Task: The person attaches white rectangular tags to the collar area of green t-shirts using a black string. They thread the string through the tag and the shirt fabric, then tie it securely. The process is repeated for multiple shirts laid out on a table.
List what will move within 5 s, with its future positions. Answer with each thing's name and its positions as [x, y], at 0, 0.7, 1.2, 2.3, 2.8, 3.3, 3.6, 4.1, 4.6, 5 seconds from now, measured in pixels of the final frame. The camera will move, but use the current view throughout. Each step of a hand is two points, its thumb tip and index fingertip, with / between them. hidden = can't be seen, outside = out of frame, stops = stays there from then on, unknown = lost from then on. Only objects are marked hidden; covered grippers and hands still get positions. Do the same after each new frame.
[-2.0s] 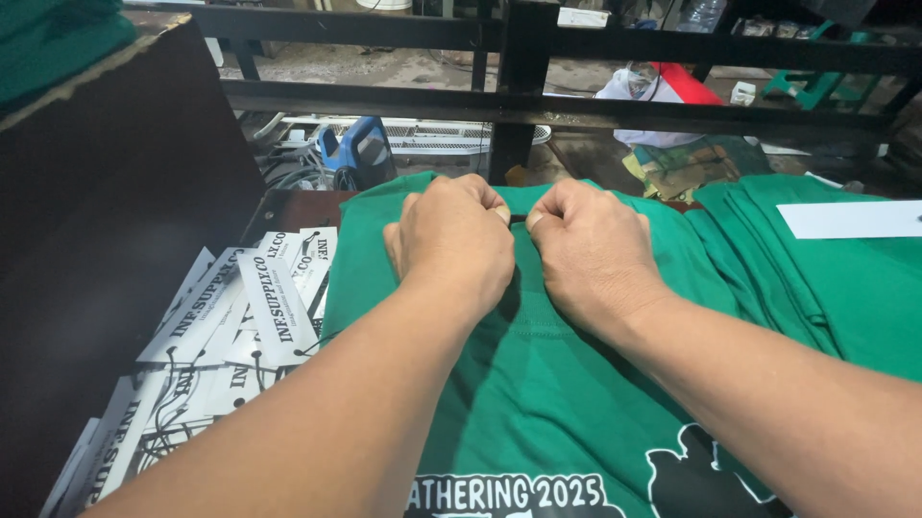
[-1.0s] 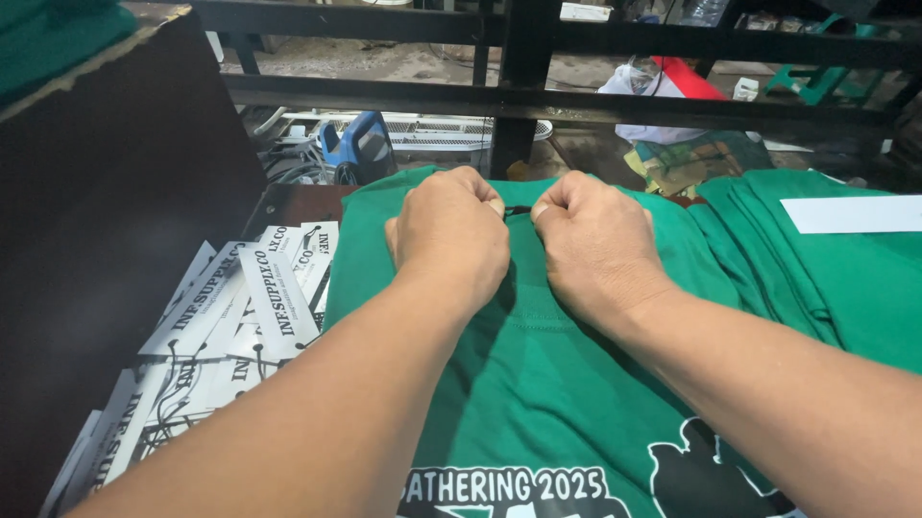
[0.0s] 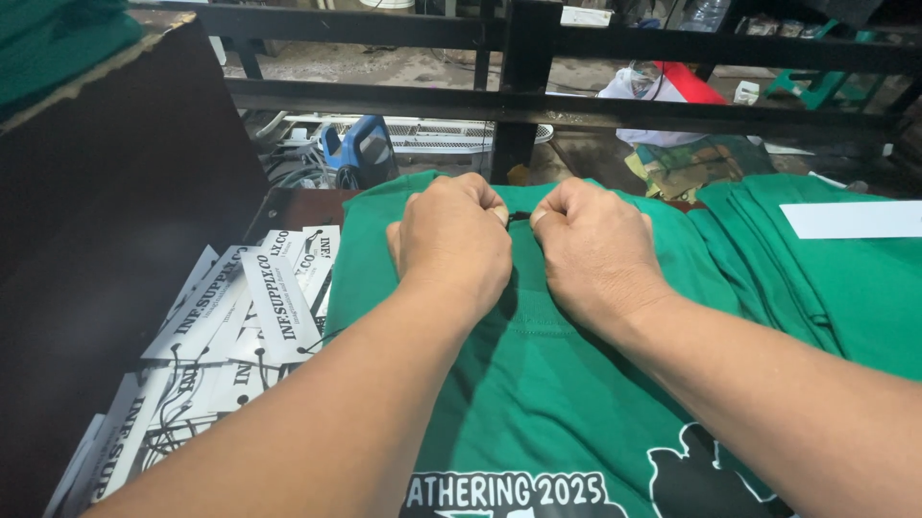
black tag string: [514, 216] [502, 210] [499, 204] [504, 212] stops
left hand: [491, 216]/[504, 231] [481, 206]/[495, 217] [475, 202]/[487, 216] [480, 207]/[495, 224] [480, 207]/[493, 223] [489, 209]/[498, 217] [486, 206]/[497, 216] [487, 206]/[498, 219] [479, 202]/[496, 215] [479, 206]/[497, 221]
right hand: [544, 217]/[541, 237] [524, 216]/[521, 223] [530, 208]/[530, 220] [542, 222]/[547, 240] [534, 225]/[540, 246] [550, 232]/[542, 255] [538, 217]/[552, 231] [540, 206]/[538, 218] [539, 211]/[533, 226] [541, 213]/[534, 231]

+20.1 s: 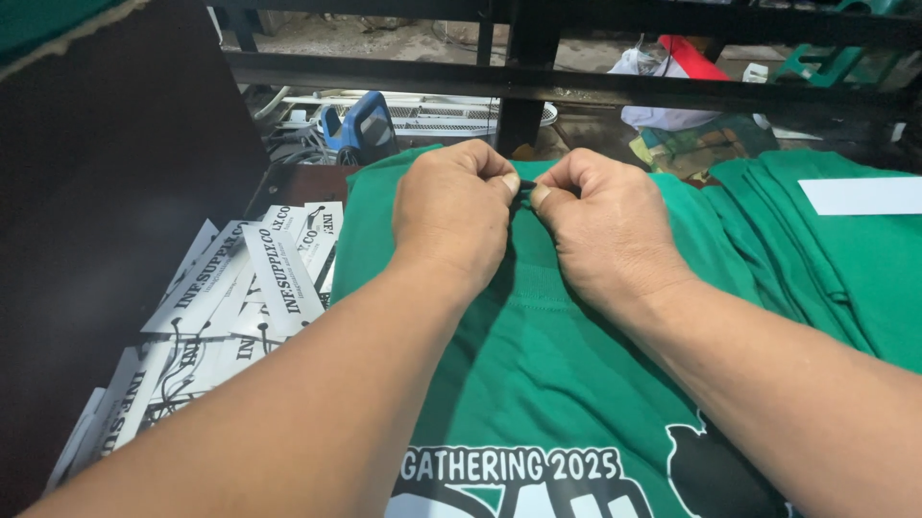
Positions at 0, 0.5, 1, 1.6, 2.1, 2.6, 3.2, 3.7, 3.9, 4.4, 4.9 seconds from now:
left hand: [503, 183]/[518, 188] [511, 187]/[524, 191] [512, 186]/[528, 183] [515, 179]/[519, 197] [518, 183]/[527, 202] [499, 183]/[507, 185] [501, 185]/[500, 195] [505, 185]/[505, 193] [506, 181]/[509, 189] [512, 176]/[511, 191] [528, 193]/[508, 194]

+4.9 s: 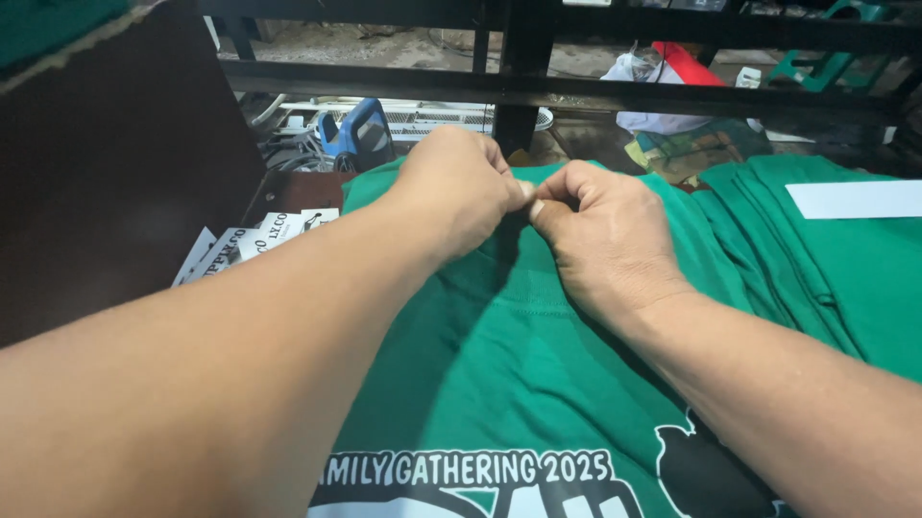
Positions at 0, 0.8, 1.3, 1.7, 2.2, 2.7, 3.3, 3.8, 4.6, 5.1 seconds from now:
green printed t-shirt: [539, 341] [539, 341] [540, 341] [537, 343] [542, 343] [540, 343] [542, 342] [544, 342] [553, 344] [561, 341]
black tag string: [529, 196] [506, 194] [521, 191] [521, 198] [522, 186] [512, 189] [523, 193] hidden hidden hidden
left hand: [521, 197]/[502, 199] [489, 194]/[485, 202] [498, 194]/[510, 201] [508, 194]/[507, 200] [505, 183]/[509, 188] [500, 194]/[490, 200] [498, 192]/[507, 201] [515, 184]/[504, 186] [523, 172]/[504, 192] [539, 179]/[510, 196]
right hand: [540, 212]/[530, 217] [539, 205]/[527, 215] [542, 207]/[530, 216] [537, 202]/[531, 221] [528, 203]/[526, 212] [529, 207]/[525, 213] [530, 208]/[530, 215] [534, 205]/[521, 208] [539, 211]/[525, 206] [549, 205]/[546, 229]

